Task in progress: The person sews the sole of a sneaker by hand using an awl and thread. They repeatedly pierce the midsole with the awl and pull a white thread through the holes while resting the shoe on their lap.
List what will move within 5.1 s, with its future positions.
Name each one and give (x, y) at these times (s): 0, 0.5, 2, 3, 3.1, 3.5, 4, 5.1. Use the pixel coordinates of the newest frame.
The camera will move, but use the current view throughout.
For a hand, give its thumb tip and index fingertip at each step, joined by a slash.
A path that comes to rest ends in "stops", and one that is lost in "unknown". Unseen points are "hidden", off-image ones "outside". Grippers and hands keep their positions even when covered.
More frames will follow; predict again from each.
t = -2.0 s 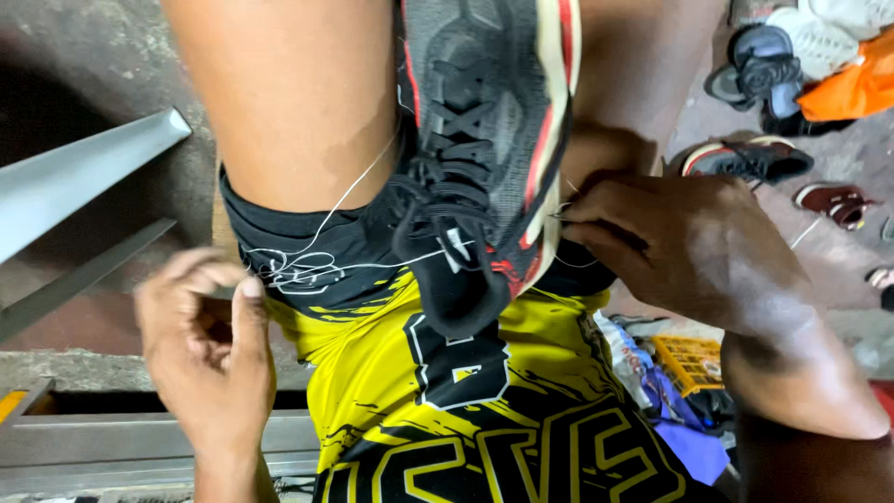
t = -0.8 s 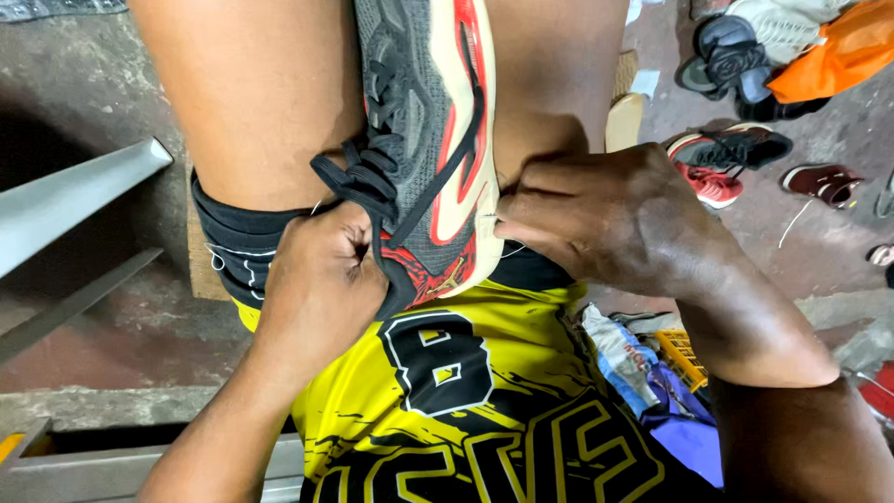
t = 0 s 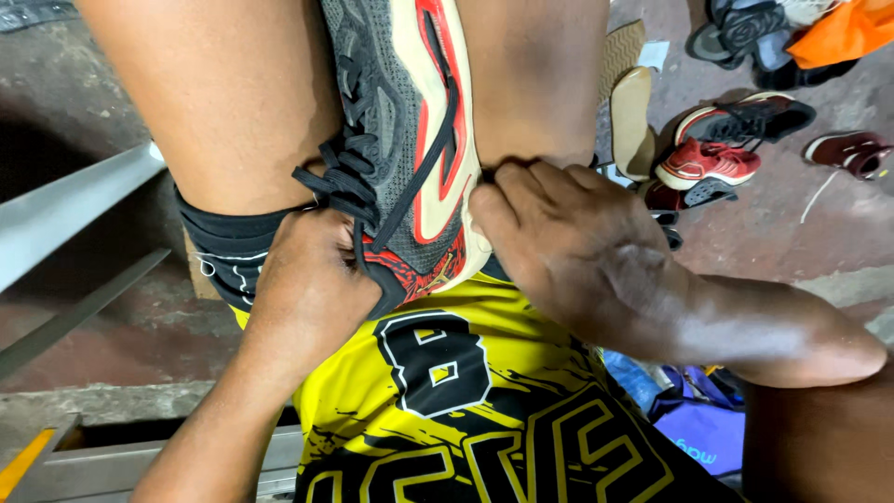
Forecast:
wooden-handled awl: (487, 216) (487, 205) hidden (557, 214) (543, 219) (497, 221) (495, 227) (485, 210)
white thread: (226, 265) (210, 263) (501, 221) (268, 239) (265, 254) (219, 267) stops
left hand: (396, 254)/(382, 247) (396, 245)/(375, 244) (366, 253)/(357, 251) (230, 261)/(206, 327) (201, 265)/(184, 307) (406, 267)/(347, 271) (410, 260)/(395, 247) (394, 308)/(369, 240)
right hand: (510, 233)/(504, 213) (476, 230)/(554, 218) (535, 226)/(576, 177) (542, 229)/(528, 181) (533, 230)/(524, 192) (525, 244)/(504, 212) (536, 245)/(499, 213) (498, 226)/(513, 208)

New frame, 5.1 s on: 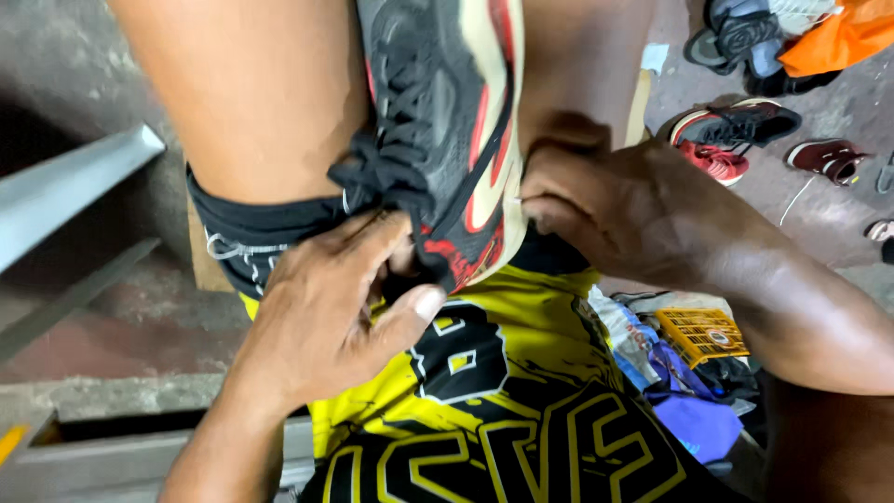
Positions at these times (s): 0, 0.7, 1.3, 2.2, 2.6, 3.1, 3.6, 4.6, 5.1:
gray, red and cream sneaker: (447, 140) (449, 148) (459, 140) (452, 139) (456, 137) (463, 95) (472, 96) (468, 98) (463, 103)
wooden-handled awl: (525, 200) (520, 206) (531, 205) (617, 183) (596, 219) (585, 241) (556, 231) (613, 252) (665, 236)
white thread: (237, 251) (237, 251) (283, 242) (559, 198) (557, 214) (569, 220) (509, 219) (512, 203) (512, 208)
left hand: (433, 293)/(410, 224) (402, 218)/(401, 213) (435, 251)/(421, 203) (420, 230)/(435, 210) (362, 242)/(354, 214) (521, 232)/(531, 211) (455, 213)/(483, 146) (470, 198)/(530, 145) (462, 191)/(528, 151)
right hand: (538, 216)/(553, 199) (531, 222)/(541, 206) (543, 216)/(549, 200) (574, 205)/(646, 192) (555, 237)/(635, 216) (558, 271)/(592, 231) (533, 201)/(534, 168) (560, 240)/(567, 203) (597, 236)/(599, 230)

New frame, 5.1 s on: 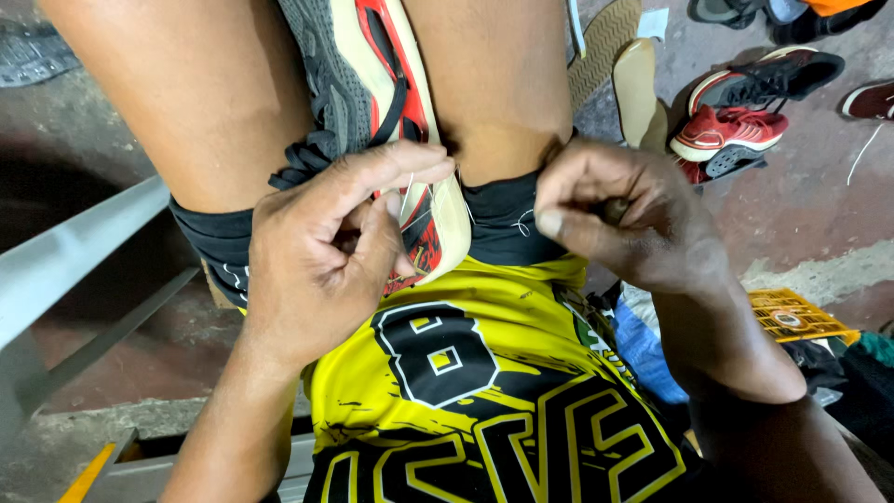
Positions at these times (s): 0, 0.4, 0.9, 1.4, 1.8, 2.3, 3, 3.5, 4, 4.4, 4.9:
gray, red and cream sneaker: (370, 112) (377, 110) (367, 120) (353, 118) (370, 104) (390, 137) (377, 160) (395, 148) (396, 145) (379, 153) (386, 151)
wooden-handled awl: (609, 211) (484, 210) (558, 231) (552, 227) (547, 224) (540, 220) (497, 224) (519, 196) (523, 203) (510, 213) (506, 210)
white thread: (416, 210) (417, 212) (458, 252) (520, 144) (509, 165) (508, 209) (474, 199) (485, 190) (283, 272) (288, 265) (248, 261)
left hand: (378, 198)/(428, 149) (386, 201)/(429, 155) (461, 267)/(470, 151) (474, 300)/(447, 136) (491, 285)/(447, 122) (307, 265)/(328, 243) (306, 264)/(271, 321) (332, 260)/(297, 244) (214, 288)/(235, 286) (291, 306)/(232, 311) (194, 287)/(151, 268)
right hand: (541, 221)/(540, 215) (469, 183)/(475, 175) (496, 258)/(497, 250) outside/(726, 14) (571, 212)/(555, 169) (556, 227)/(518, 164) (430, 267)/(453, 168) (456, 244)/(479, 156) (458, 239)/(478, 150) (442, 246)/(461, 156) (448, 239)/(466, 148)

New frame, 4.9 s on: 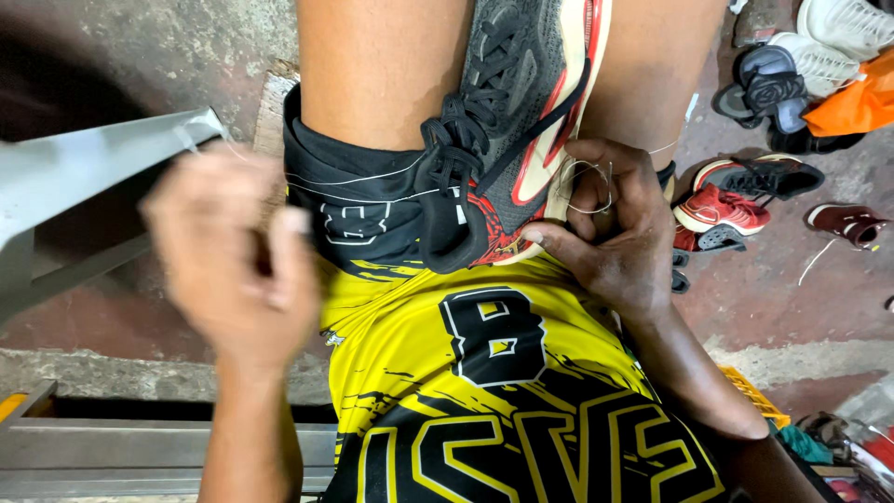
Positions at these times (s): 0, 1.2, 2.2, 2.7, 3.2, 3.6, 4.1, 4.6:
wooden-handled awl: (594, 214) (590, 215) (591, 231) (568, 234) (573, 229) (582, 226) (592, 188) (697, 184)
white thread: (356, 189) (353, 169) (352, 158) (344, 173) (357, 218) (347, 163) (347, 163) (619, 186)
left hand: (290, 199)/(271, 162) (443, 233)/(401, 231) (364, 213)/(378, 221) (397, 227)/(353, 272) (300, 209)/(296, 222) (451, 227)/(429, 218) (438, 216)/(408, 229) (448, 221)/(455, 183)
right hand: (525, 229)/(575, 148) (515, 235)/(567, 146) (513, 252)/(568, 161) (495, 252)/(541, 165) (507, 249)/(549, 172) (532, 268)/(576, 153) (566, 229)/(592, 167) (659, 176)/(636, 200)

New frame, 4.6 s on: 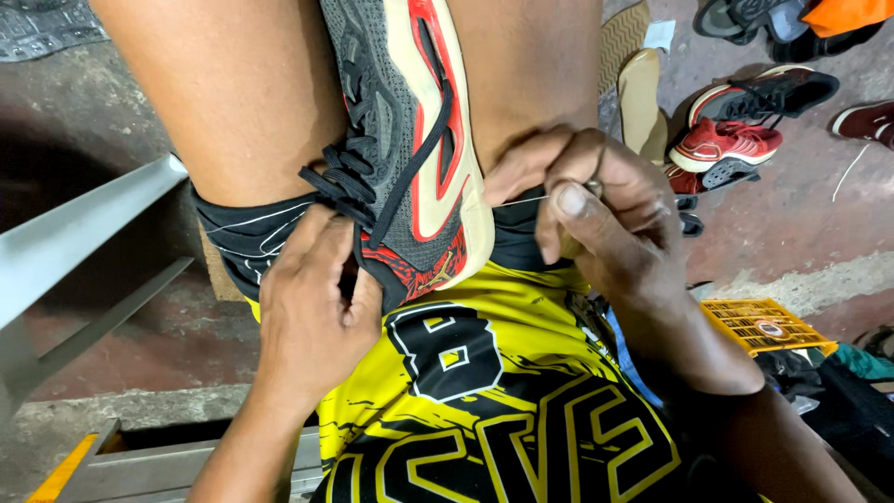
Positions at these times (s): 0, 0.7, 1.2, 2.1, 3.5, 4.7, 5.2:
gray, red and cream sneaker: (405, 154) (408, 142) (407, 137) (368, 64) outside outside outside
wooden-handled awl: (592, 190) (509, 159) (540, 139) (537, 254) (503, 139) (596, 107) (570, 134)
white thread: (520, 201) (245, 226) (247, 210) hidden (274, 4) (274, 4) (688, 149)
left hand: (364, 265)/(358, 228) (374, 263)/(352, 274) (352, 276)/(356, 247) (390, 282)/(393, 221) (483, 127)/(468, 76) (478, 197)/(487, 159) (472, 192)/(469, 139)
right hand: (547, 192)/(537, 215) (458, 146)/(472, 183) (503, 134)/(502, 176) (542, 208)/(501, 136) (574, 33)/(488, 32) (549, 187)/(532, 5) (830, 137)/(784, 136)

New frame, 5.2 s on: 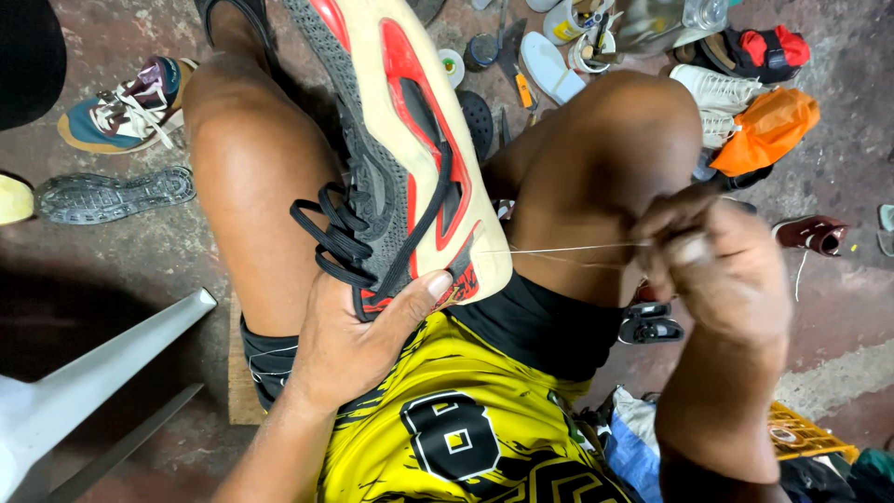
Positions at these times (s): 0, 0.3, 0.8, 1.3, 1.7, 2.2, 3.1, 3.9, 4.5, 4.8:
gray, red and cream sneaker: (398, 161) (388, 170) (377, 171) (377, 175) (383, 179) (380, 183) (413, 192) (475, 162) (414, 184) (398, 189)
wooden-handled awl: (511, 242) (506, 252) (497, 266) (490, 259) (479, 240) (476, 236) (522, 221) (578, 199) (537, 216) (537, 218)
white thread: (573, 249) (545, 278) (497, 262) (497, 262) (497, 262) (497, 262) (497, 262) (377, 275) (393, 269) (349, 304)
left hand: (441, 285)/(438, 251) (438, 278)/(435, 253) (435, 273)/(434, 253) (431, 273)/(427, 253) (435, 273)/(432, 254) (430, 272)/(430, 253) (349, 309)/(365, 250) (328, 319)/(326, 331) (396, 275)/(381, 271) (313, 298)/(336, 317)
right hand: (687, 233)/(659, 234) (667, 251)/(641, 213) (520, 282)/(491, 246) (518, 280)/(486, 241) (533, 277)/(499, 237) (523, 246)/(495, 229) (509, 226)/(511, 215) (561, 212)/(548, 213) (520, 228)/(522, 225) (514, 230)/(516, 223)

